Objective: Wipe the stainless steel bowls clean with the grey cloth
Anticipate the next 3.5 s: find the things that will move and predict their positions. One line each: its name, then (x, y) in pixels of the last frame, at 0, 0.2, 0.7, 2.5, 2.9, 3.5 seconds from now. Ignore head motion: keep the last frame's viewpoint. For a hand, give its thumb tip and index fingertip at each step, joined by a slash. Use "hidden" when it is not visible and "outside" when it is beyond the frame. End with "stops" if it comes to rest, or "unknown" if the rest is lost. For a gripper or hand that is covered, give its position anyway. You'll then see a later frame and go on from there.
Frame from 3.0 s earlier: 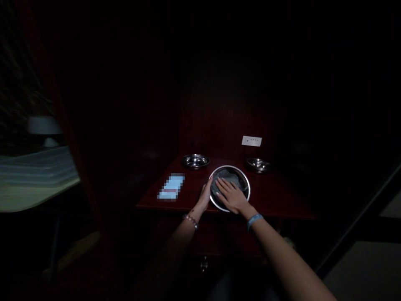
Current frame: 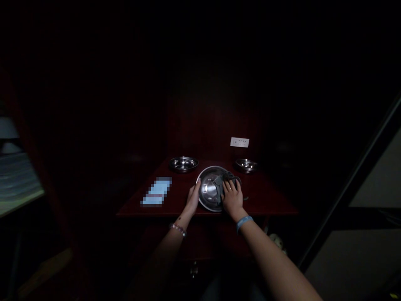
large stainless steel bowl: (215, 188) (214, 187) (214, 186) (213, 180) (220, 176) (216, 179)
grey cloth: (227, 184) (228, 189) hidden (224, 190) (223, 193) (226, 186)
right hand: (221, 193)/(221, 183) (218, 197)/(222, 192) unknown

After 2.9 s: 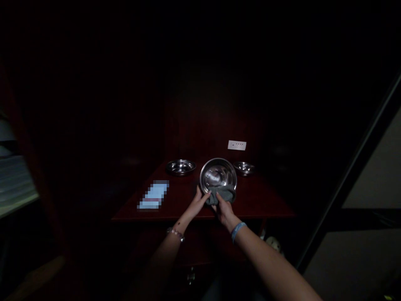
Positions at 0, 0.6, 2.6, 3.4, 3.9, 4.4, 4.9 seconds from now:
grey cloth: (221, 196) (224, 189) (229, 190) (228, 186) (227, 190) stops
right hand: (216, 192)/(216, 192) (222, 186)/(222, 186) (227, 190)/(227, 189) (226, 186)/(226, 187) (224, 190)/(225, 190) stops

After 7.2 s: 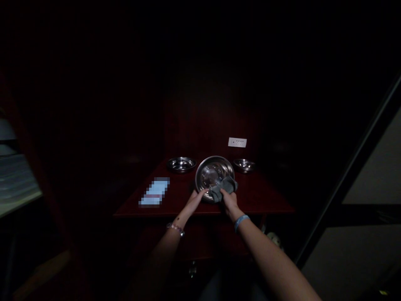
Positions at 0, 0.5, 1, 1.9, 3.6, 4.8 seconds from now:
grey cloth: (223, 189) (231, 185) (233, 186) (231, 187) (229, 186) (233, 185)
right hand: (220, 189)/(220, 187) (230, 186)/(231, 185) (231, 187)/(231, 186) (229, 188)/(229, 188) (226, 188)/(227, 186) (231, 187)/(231, 187)

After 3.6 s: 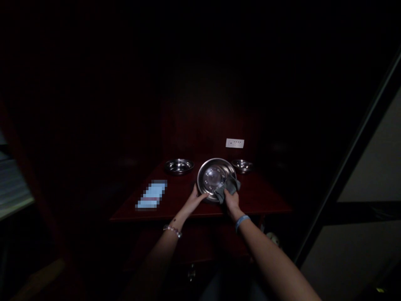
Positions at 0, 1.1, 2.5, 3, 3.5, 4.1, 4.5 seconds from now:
grey cloth: (227, 187) (231, 186) (237, 183) (229, 187) (232, 184) stops
right hand: (225, 189)/(225, 187) (229, 188)/(229, 187) (235, 185)/(236, 186) (226, 189)/(227, 188) (232, 187)/(232, 187) stops

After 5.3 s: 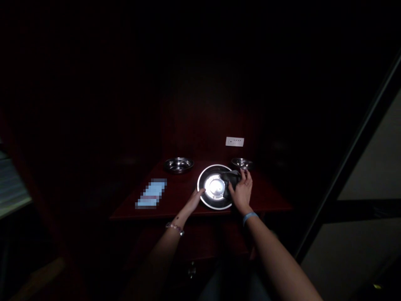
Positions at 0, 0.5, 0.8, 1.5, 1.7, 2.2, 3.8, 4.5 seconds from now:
grey cloth: (231, 181) (228, 182) (224, 181) (221, 182) (220, 183) (222, 196) (211, 201) (214, 198)
right hand: (231, 182)/(241, 171) (224, 186)/(224, 180) (225, 188)/(222, 182) (217, 196)/(215, 184) (214, 200)/(213, 187) (205, 208)/(209, 194) (208, 201)/(206, 193) (208, 202)/(208, 190)

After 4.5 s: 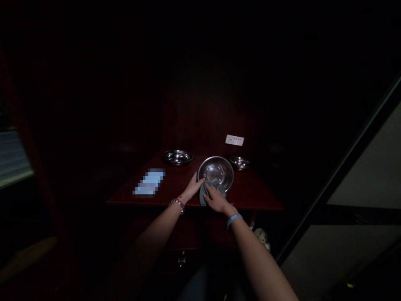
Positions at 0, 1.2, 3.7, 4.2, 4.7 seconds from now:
large stainless steel bowl: (216, 176) hidden (218, 168) stops
grey cloth: (210, 193) (221, 181) (223, 185) stops
right hand: (204, 196)/(205, 185) (212, 184)/(209, 182) (221, 181)/(218, 188) stops

